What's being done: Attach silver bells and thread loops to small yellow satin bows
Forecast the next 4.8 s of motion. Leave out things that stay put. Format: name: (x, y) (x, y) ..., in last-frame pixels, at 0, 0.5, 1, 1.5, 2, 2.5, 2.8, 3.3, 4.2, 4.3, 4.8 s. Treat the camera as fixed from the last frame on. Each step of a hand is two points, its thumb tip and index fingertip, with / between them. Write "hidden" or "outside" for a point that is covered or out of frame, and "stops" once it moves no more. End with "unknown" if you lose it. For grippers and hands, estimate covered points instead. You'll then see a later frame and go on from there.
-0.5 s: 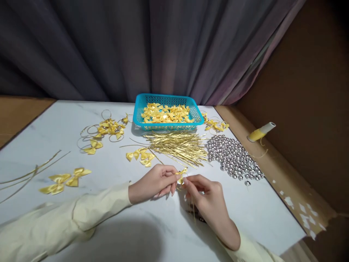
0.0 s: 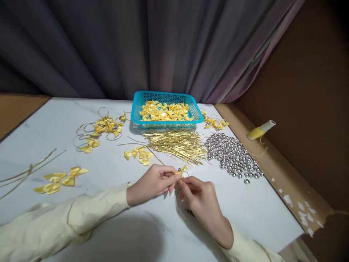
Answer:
yellow satin bow with bell and loop: (182, 172) (182, 174) (183, 174) (178, 169) (178, 171) (179, 177) (179, 177) (175, 171) (181, 180) (181, 179) (176, 170)
needle with yellow thread: (179, 184) (180, 187) (180, 188) (186, 173) (188, 175) (182, 172) (184, 170) (185, 176) (187, 174) (189, 174) (182, 188)
left hand: (183, 178)/(180, 187) (180, 181)/(177, 192) (181, 181)/(177, 191) (179, 174)/(173, 186) (178, 177)/(174, 189) (176, 184)/(173, 194) (176, 185)/(172, 196) (175, 177)/(172, 187) (175, 191)/(178, 195) (174, 189)/(178, 192) (175, 178)/(174, 188)
right hand: (181, 182)/(177, 189) (183, 184)/(179, 195) (182, 184)/(179, 194) (193, 172)/(191, 167) (186, 181)/(187, 178) (183, 173)/(184, 183) (186, 166)/(185, 176) (186, 175)/(190, 186) (190, 169)/(189, 177) (191, 169)/(192, 179) (180, 185)/(187, 197)

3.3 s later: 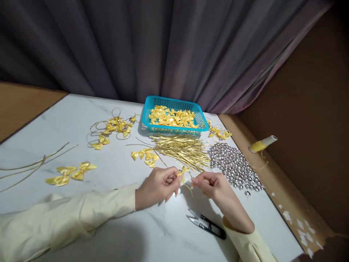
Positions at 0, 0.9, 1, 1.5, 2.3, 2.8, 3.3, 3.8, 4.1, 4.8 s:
yellow satin bow with bell and loop: (182, 173) (188, 183) (187, 182) (184, 173) (185, 173) (185, 172) (188, 173) stops
needle with yellow thread: (191, 179) (194, 177) (197, 178) (189, 191) (182, 183) (184, 182) (187, 186) (189, 185) (190, 183) (191, 182)
left hand: (182, 179)/(179, 189) (181, 193)/(183, 198) (181, 191)/(184, 195) (183, 180)/(181, 190) (185, 176)/(178, 187) (185, 178)/(185, 188) (186, 174)/(182, 187) (190, 174)/(186, 184) (190, 172)/(187, 184) (190, 166)/(189, 172)
right hand: (193, 179)/(196, 190) (198, 173)/(196, 181) (199, 173)/(199, 183) (188, 188)/(193, 200) (185, 187)/(191, 191) (185, 184)/(185, 195) (188, 183)/(191, 197) (190, 182)/(190, 196) (190, 182)/(195, 196) (191, 181)/(194, 193)

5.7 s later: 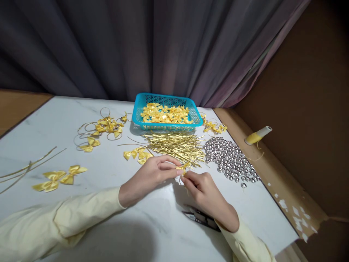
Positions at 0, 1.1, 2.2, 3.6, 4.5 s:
right hand: (184, 179)/(191, 190) (185, 179)/(192, 190) (186, 180)/(191, 192) (185, 178)/(185, 189) (183, 177)/(183, 186)

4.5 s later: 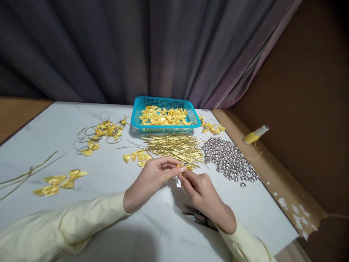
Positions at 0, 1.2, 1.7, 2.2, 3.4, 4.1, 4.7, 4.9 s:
yellow satin bow with bell and loop: (183, 168) (176, 159) (174, 159) (177, 145) (195, 146) (190, 142) (198, 141) (199, 141)
needle with yellow thread: hidden (217, 161) (255, 134) outside (202, 146) (222, 182) (196, 162) (195, 161)
left hand: (185, 168)/(184, 166) (175, 156)/(176, 159) (174, 156)/(175, 160) (177, 141)/(177, 148) (196, 148)/(193, 152) (190, 143)/(186, 146) (197, 145)/(195, 149) (197, 143)/(198, 148)
right hand: (182, 177)/(182, 187) (226, 165)/(217, 161) (265, 141)/(256, 140) outside/(339, 98) (207, 149)/(205, 160) (235, 171)/(225, 186) (195, 153)/(191, 168) (193, 151)/(189, 164)

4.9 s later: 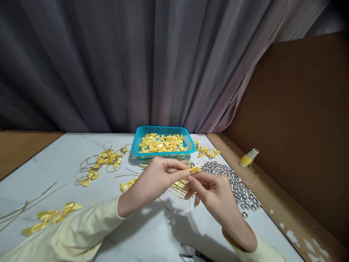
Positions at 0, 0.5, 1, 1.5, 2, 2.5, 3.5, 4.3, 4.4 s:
yellow satin bow with bell and loop: (194, 170) (193, 169) (192, 167) (194, 167) (190, 162) (186, 158) (186, 162) (191, 172) (191, 170)
needle with yellow thread: (191, 189) (193, 187) (192, 184) (194, 183) (198, 164) (192, 173) (197, 164) (202, 163) (202, 163)
left hand: (192, 172)/(193, 176) (189, 170)/(193, 177) (189, 167)/(193, 179) (194, 170)/(194, 176) (189, 164)/(186, 169) (182, 162)/(185, 164) (183, 166)/(187, 168) (189, 175)/(191, 176) (189, 172)/(189, 173)
right hand: (189, 179)/(187, 192) (191, 176)/(188, 191) (189, 174)/(188, 191) (189, 173)/(190, 194) (200, 169)/(202, 165) (191, 172)/(191, 175) (200, 162)/(199, 168) (203, 163)/(210, 171) (203, 164)/(210, 172)

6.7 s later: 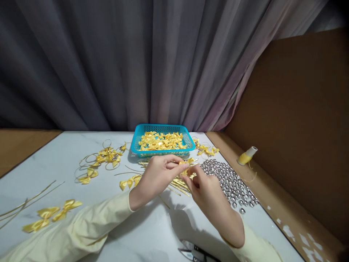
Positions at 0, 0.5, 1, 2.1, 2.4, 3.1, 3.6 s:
right hand: (185, 177)/(188, 178) (185, 174)/(189, 187) (185, 172)/(193, 185) (186, 177)/(196, 187) (186, 176)/(195, 188) (185, 177)/(193, 188) (185, 174)/(189, 187)

